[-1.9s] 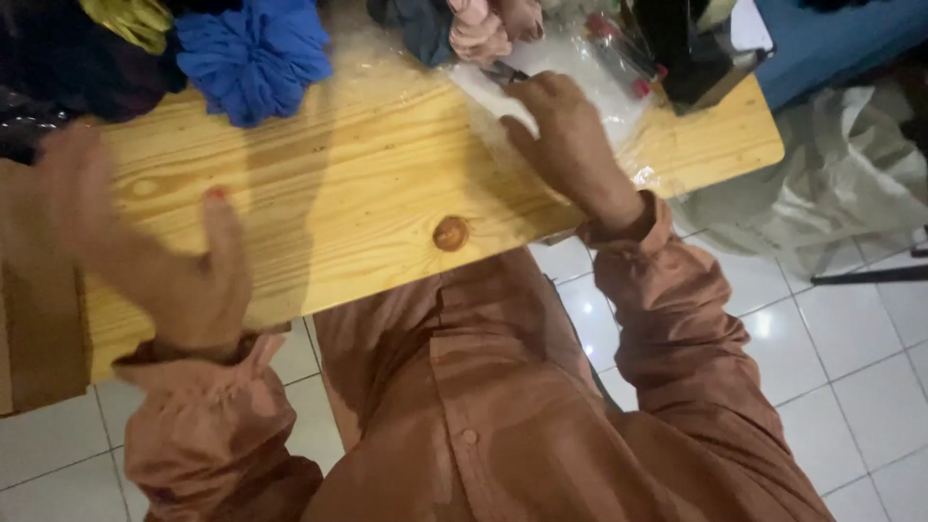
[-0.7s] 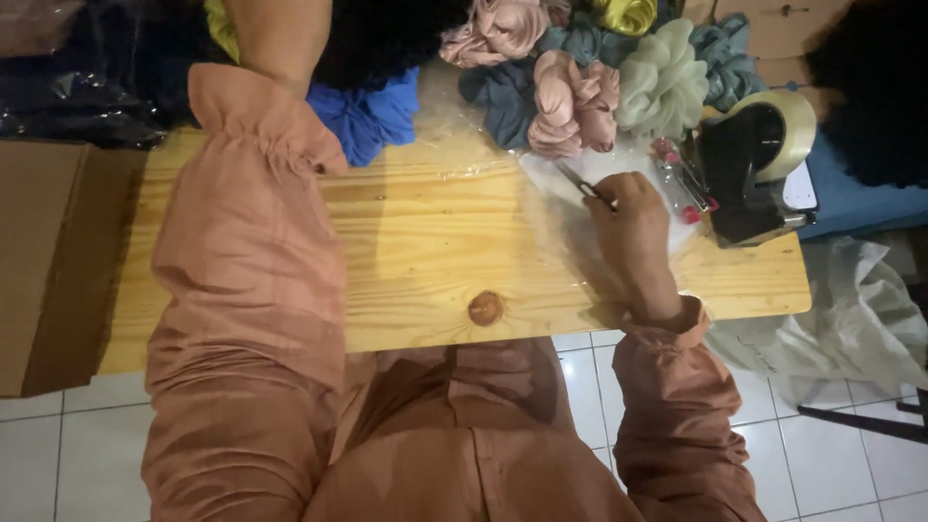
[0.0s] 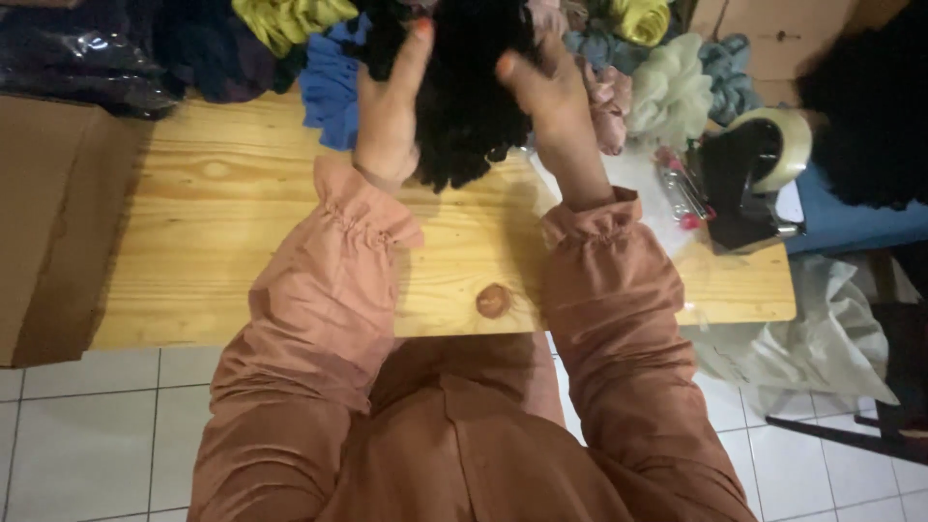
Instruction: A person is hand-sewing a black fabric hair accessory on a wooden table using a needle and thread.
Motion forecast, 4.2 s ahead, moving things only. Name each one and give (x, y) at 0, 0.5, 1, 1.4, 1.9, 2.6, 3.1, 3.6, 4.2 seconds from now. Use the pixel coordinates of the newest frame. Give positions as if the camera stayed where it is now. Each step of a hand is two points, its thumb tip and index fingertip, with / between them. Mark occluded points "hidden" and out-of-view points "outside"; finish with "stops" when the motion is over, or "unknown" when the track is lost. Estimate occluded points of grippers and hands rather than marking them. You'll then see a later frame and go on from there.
black ruffled scrunchie: (464, 90) (511, 123) (447, 122) (474, 118) (452, 146) (458, 144) (454, 130) (450, 129) (460, 133)
small metal thread snips: hidden hidden hidden hidden (477, 113) (480, 109) (480, 122) (480, 134) (489, 109)
left hand: (424, 31)/(414, 16) (502, 102)/(470, 83) (456, 60)/(427, 31) (461, 117)/(429, 24) (435, 81)/(437, 84) (444, 117)/(443, 98) (431, 113)/(408, 39) (437, 85)/(438, 57) (448, 132)/(446, 106)
right hand: (503, 69)/(516, 44) (560, 75)/(552, 65) (540, 68)/(523, 74) (515, 74)/(503, 65) (478, 120)/(462, 92) (483, 117)/(468, 100) (493, 120)/(467, 114) (487, 135)/(469, 108) (492, 106)/(474, 103)

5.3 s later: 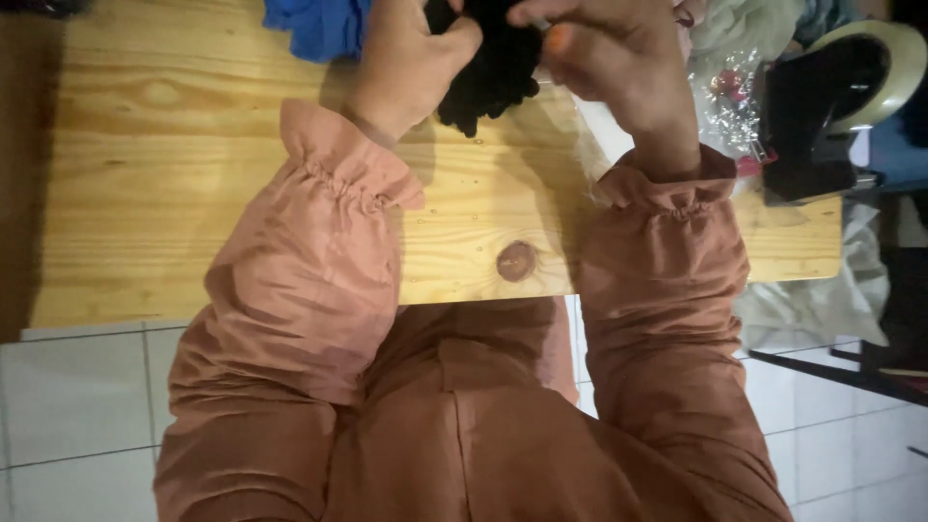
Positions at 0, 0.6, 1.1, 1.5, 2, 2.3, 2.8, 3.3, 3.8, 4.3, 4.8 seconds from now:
black ruffled scrunchie: (493, 55) (514, 51) (505, 46) (482, 63) (485, 57) (486, 58) (487, 63) (480, 60) (484, 42) (473, 57) (487, 49)
small metal thread snips: (545, 28) (539, 36) (534, 42) (529, 48) (548, 15) (552, 12) (560, 7) (542, 32) (526, 55) (510, 77) (549, 26)
left hand: (466, 20)/(455, 13) (482, 37)/(480, 14) (454, 22)/(420, 30) (500, 1)/outside (494, 9)/outside (503, 29)/outside (497, 36)/outside (455, 10)/outside (436, 23)/(450, 6) outside (464, 25)/(461, 4)
right hand: (555, 29)/(520, 18) (563, 8)/(543, 26) outside/(618, 34) (543, 44)/(505, 19) (561, 18)/(527, 6) (558, 8)/(537, 34) (569, 4)/(534, 5) (566, 26)/(583, 71) (582, 9)/(610, 51) (521, 74)/(502, 34) (554, 24)/(524, 21)

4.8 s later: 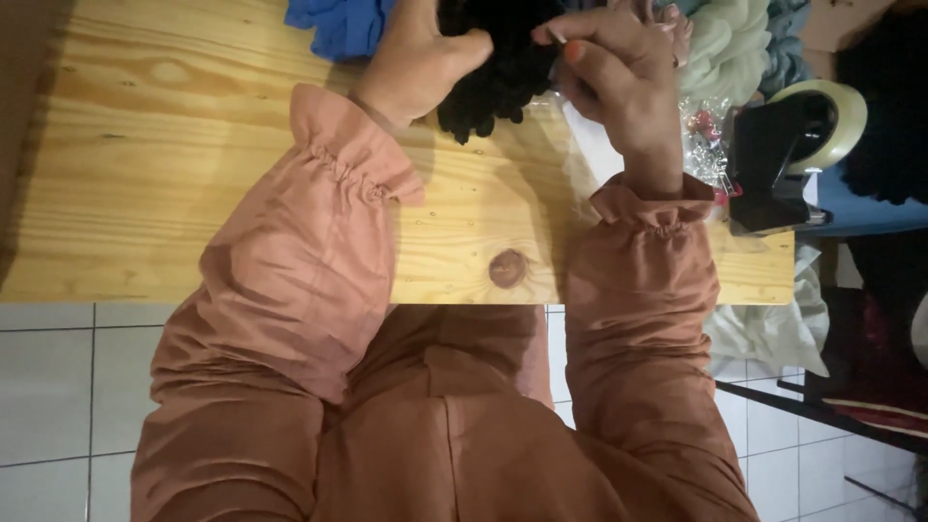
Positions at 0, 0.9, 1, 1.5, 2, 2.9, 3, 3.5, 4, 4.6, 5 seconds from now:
black ruffled scrunchie: (500, 58) (506, 54) (510, 55) (490, 74) (495, 76) (501, 71) (507, 74) (497, 80) (497, 74) stops
small metal thread snips: (563, 41) (588, 16) (591, 14) (531, 69) (540, 59) (575, 39) (580, 36) (547, 45) (543, 54) (553, 49) (546, 41)
left hand: (479, 35)/(477, 15) (477, 39)/(479, 29) (480, 44)/(484, 28) (508, 23)/(500, 13) (501, 39)/(493, 32) (478, 43)/(461, 46) (484, 50)/(476, 50) (487, 39)/(472, 49) (473, 41)/(438, 40) (503, 31)/outside (502, 52)/(487, 6)
right hand: (568, 39)/(539, 35) (581, 19)/(574, 45) (591, 22)/(594, 54) (539, 66)/(518, 41) (553, 56)/(527, 28) (584, 42)/(553, 42) (588, 41)/(543, 25) (561, 46)/(523, 35) (558, 56)/(533, 46) (564, 50)/(534, 27) (561, 41)/(535, 37)

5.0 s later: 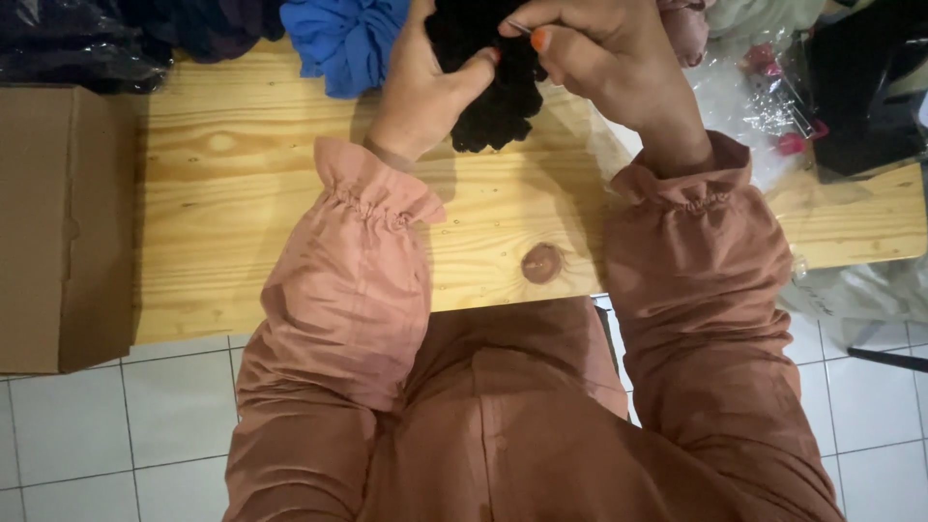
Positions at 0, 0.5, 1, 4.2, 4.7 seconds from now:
left hand: (493, 48)/(469, 8) (482, 41)/(463, 10) (446, 38)/(435, 2) (475, 26)/(458, 25) (482, 46)/(476, 39)
right hand: (540, 26)/(514, 28) (547, 19)/(515, 20) (551, 46)/(516, 35) (532, 30)/(510, 34) (539, 38)/(506, 18)

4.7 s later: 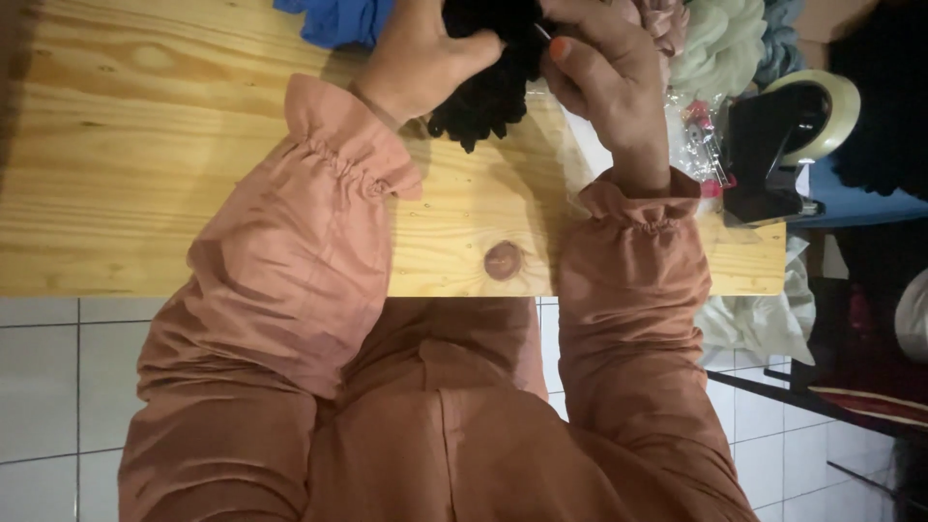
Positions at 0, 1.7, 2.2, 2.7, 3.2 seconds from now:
small metal thread snips: (545, 33) (556, 35) (536, 33) (563, 23) hidden
left hand: (492, 31)/(486, 22) (523, 37)/(504, 12) (509, 56)/(509, 47) (518, 39)/(501, 30) (523, 15)/outside
right hand: (560, 37)/(531, 8) (569, 36)/(531, 27) (547, 33)/(520, 30) (574, 22)/(583, 78) (576, 28)/(588, 70)

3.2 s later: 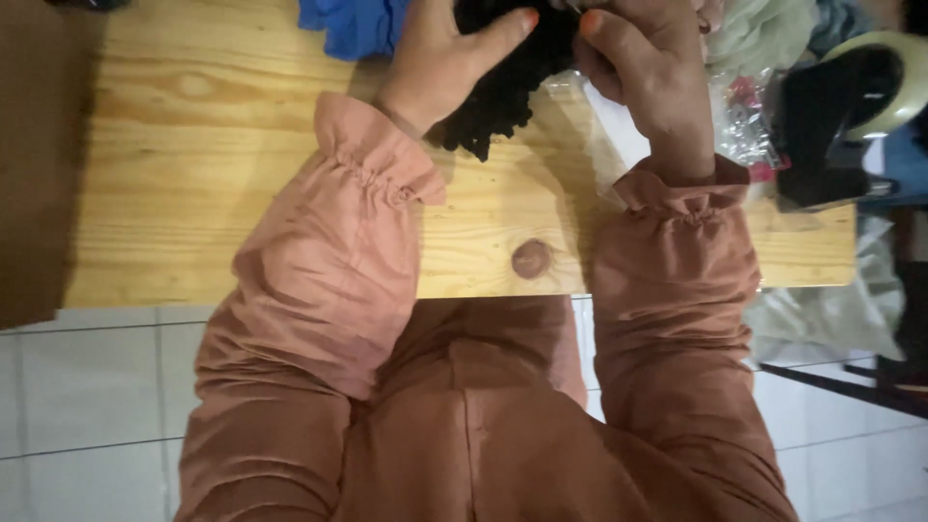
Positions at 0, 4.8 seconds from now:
left hand: (534, 10)/outside (490, 38)/(513, 37)

